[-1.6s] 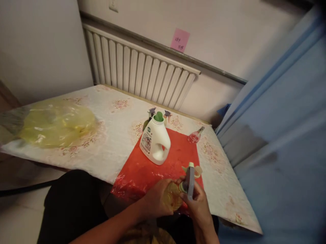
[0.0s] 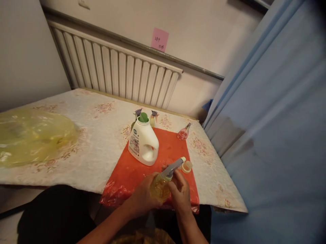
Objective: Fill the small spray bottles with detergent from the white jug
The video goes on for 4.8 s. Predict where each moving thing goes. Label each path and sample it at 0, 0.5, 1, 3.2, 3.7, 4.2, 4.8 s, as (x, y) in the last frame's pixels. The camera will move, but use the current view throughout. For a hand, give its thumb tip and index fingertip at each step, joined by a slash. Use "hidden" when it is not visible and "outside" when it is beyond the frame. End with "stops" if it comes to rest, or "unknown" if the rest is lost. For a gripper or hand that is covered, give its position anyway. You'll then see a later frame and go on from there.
yellow translucent spray bottle: (159, 188) (159, 184) (166, 178) (168, 134) (169, 137) (170, 146) (163, 176)
gray spray head with pale yellow nozzle: (172, 167) (169, 164) (175, 160) (173, 123) (175, 123) (176, 130) (166, 154)
left hand: (167, 198)/(164, 181) (165, 193)/(163, 175) (172, 183)/(168, 166) unknown
right hand: (166, 180)/(167, 169) (161, 185)/(166, 167) (163, 183)/(167, 169) (165, 133)/(170, 130) (167, 136)/(171, 132) (168, 146)/(172, 139) (161, 181)/(161, 165)

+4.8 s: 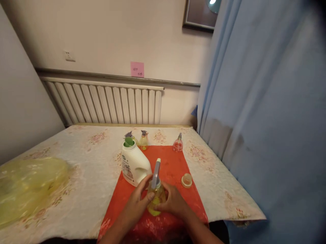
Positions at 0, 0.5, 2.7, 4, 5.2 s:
yellow translucent spray bottle: (156, 201) (154, 210) hidden (159, 178) (144, 142)
gray spray head with pale yellow nozzle: (156, 174) (144, 193) (136, 179) (105, 175) (105, 176)
left hand: (154, 191)/(153, 175) (156, 205)/(153, 193) (147, 187)/(145, 180) (105, 183)/(113, 176) (105, 183)/(112, 176)
right hand: (154, 207)/(153, 188) (148, 223)/(146, 203) unknown

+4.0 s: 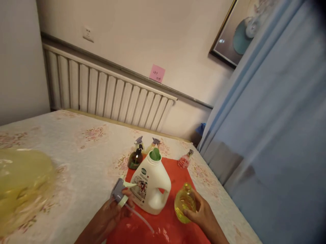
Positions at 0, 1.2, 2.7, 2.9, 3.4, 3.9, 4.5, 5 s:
yellow translucent spray bottle: (185, 204) (173, 156) (172, 153) (172, 153) (172, 152) stops
right hand: (184, 209)/(184, 187) (175, 164)/(171, 147) (176, 160)/(171, 145) (176, 160)/(171, 144) (177, 159)/(171, 144) (178, 158)/(171, 143) stops

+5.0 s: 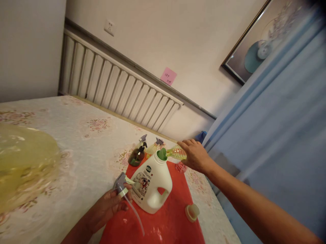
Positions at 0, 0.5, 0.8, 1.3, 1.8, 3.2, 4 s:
yellow translucent spray bottle: (178, 152) (177, 152) (177, 152) (175, 152) (175, 153) (192, 225) (195, 233)
gray spray head with pale yellow nozzle: (121, 183) (121, 183) (121, 183) (121, 183) (119, 183) (126, 165) (157, 195)
left hand: (123, 194)/(129, 187) (123, 193)/(129, 186) (123, 193)/(130, 186) (123, 193)/(130, 187) (123, 193)/(128, 191) (178, 190)/(170, 184) (204, 223)/(201, 217)
right hand: (185, 158)/(177, 144) (185, 156)/(177, 143) (185, 156)/(176, 143) (184, 156)/(175, 144) (182, 158)/(174, 145) (185, 237)/(181, 205) (186, 243)/(183, 208)

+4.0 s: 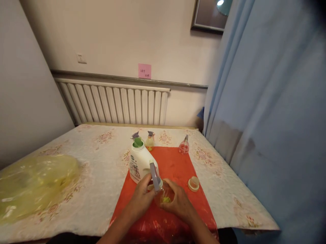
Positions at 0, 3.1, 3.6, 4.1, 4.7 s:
yellow translucent spray bottle: (164, 195) (148, 147) (148, 147) (148, 147) hidden
gray spray head with pale yellow nozzle: (155, 177) (147, 137) stops
pink translucent spray bottle: (184, 147) (190, 141) (199, 133) (174, 181) (159, 209)
gray spray head with mint collar: (186, 138) (192, 132) (206, 120) (183, 156) (151, 181)
right hand: (163, 204)/(161, 181) (189, 140)/(192, 140) (195, 132)/(201, 130) (173, 188)/(174, 167) (157, 226)/(153, 189)

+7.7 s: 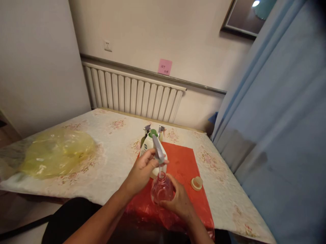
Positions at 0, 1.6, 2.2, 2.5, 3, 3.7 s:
pink translucent spray bottle: (162, 190) (167, 137) (167, 136) (166, 135) stops
gray spray head with mint collar: (158, 148) (129, 158) stops
left hand: (160, 159)/(163, 154) (132, 163)/(133, 159) stops
right hand: (159, 202)/(163, 174) (170, 143)/(167, 131) (170, 141)/(166, 129) (170, 140)/(166, 130) (171, 139)/(167, 128) (173, 137)/(167, 126)

